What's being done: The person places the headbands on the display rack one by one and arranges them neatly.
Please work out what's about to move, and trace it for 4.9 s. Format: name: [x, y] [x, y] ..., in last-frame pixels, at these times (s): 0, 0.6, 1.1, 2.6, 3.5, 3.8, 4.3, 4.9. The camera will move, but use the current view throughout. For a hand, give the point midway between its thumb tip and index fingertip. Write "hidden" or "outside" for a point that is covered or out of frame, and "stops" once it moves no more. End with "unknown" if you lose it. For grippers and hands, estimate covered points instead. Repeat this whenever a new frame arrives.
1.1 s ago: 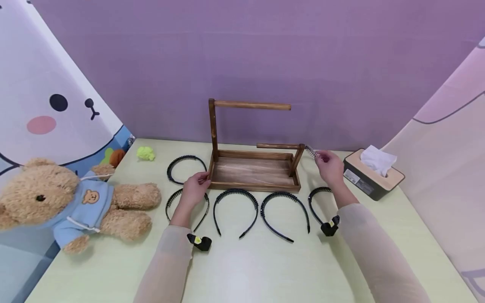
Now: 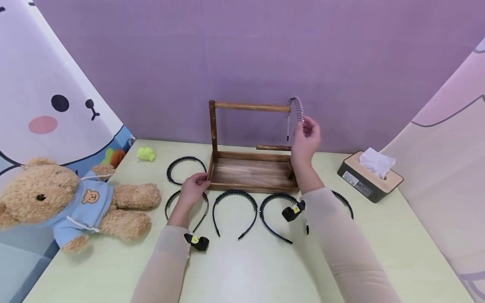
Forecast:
pink toothed headband: [296, 112] [271, 115] [250, 117] [218, 117] stops
navy toothed headband: [341, 199] [341, 199] [341, 199] [341, 199] [341, 199] [341, 199] [341, 199] [320, 208]
right hand: [299, 119] [273, 121] [251, 127] [216, 129] [239, 133] [272, 142] [319, 171] [306, 198]

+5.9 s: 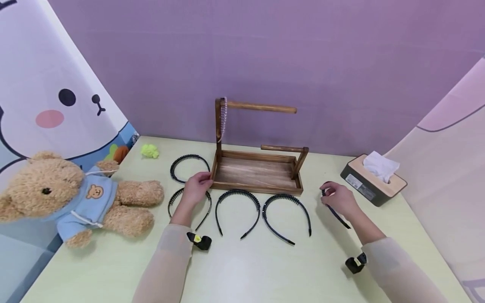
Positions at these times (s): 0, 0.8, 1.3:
navy toothed headband: [334, 208] [336, 166] [328, 132]
right hand: [321, 195] [339, 162] [331, 132]

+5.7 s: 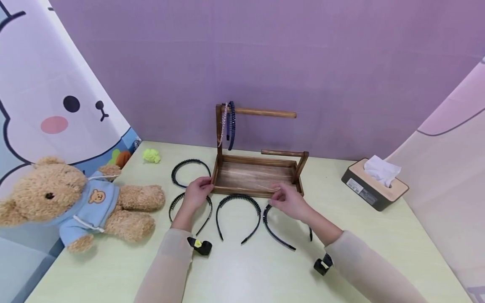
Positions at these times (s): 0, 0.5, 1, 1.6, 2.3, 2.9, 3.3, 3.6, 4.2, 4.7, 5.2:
dark toothed headband: [286, 219] [286, 217] [288, 217] [294, 216] [308, 197] [325, 165] [327, 145] [323, 120] [283, 119] [250, 121] [240, 121]
right hand: [268, 195] [262, 213] [261, 216] [268, 214] [299, 193] [325, 165] [328, 145] [323, 126] [281, 124] [247, 124] [236, 123]

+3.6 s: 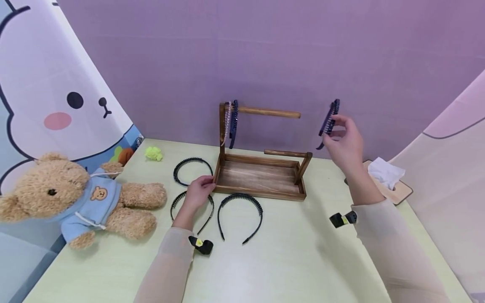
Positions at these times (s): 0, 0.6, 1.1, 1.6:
dark toothed headband: [330, 121] [289, 120] [254, 121] [243, 121]
right hand: [327, 127] [285, 124] [251, 123] [239, 122]

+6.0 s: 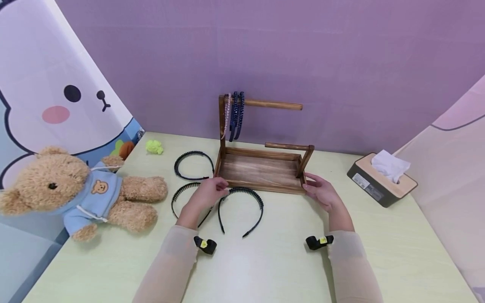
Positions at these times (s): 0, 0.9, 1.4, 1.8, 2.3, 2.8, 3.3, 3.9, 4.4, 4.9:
dark toothed headband: [241, 207] [245, 208] [246, 191] [248, 173] [264, 150] [283, 159] [295, 158] [303, 155] stops
left hand: [227, 189] [231, 192] [231, 180] [231, 164] [254, 150] [274, 155] [291, 153] [296, 163] [302, 165] [299, 167]

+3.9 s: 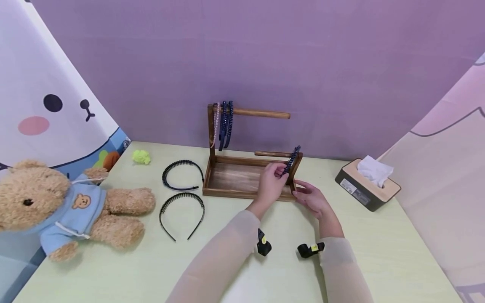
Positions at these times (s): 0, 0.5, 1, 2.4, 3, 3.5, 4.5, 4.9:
black and mauve headband: [182, 211] [182, 211] [182, 211] [183, 211] [188, 208] [190, 208] [192, 194] [205, 183]
left hand: [286, 170] [291, 172] [288, 174] [170, 199] [167, 204] [169, 203] [180, 194] [194, 188]

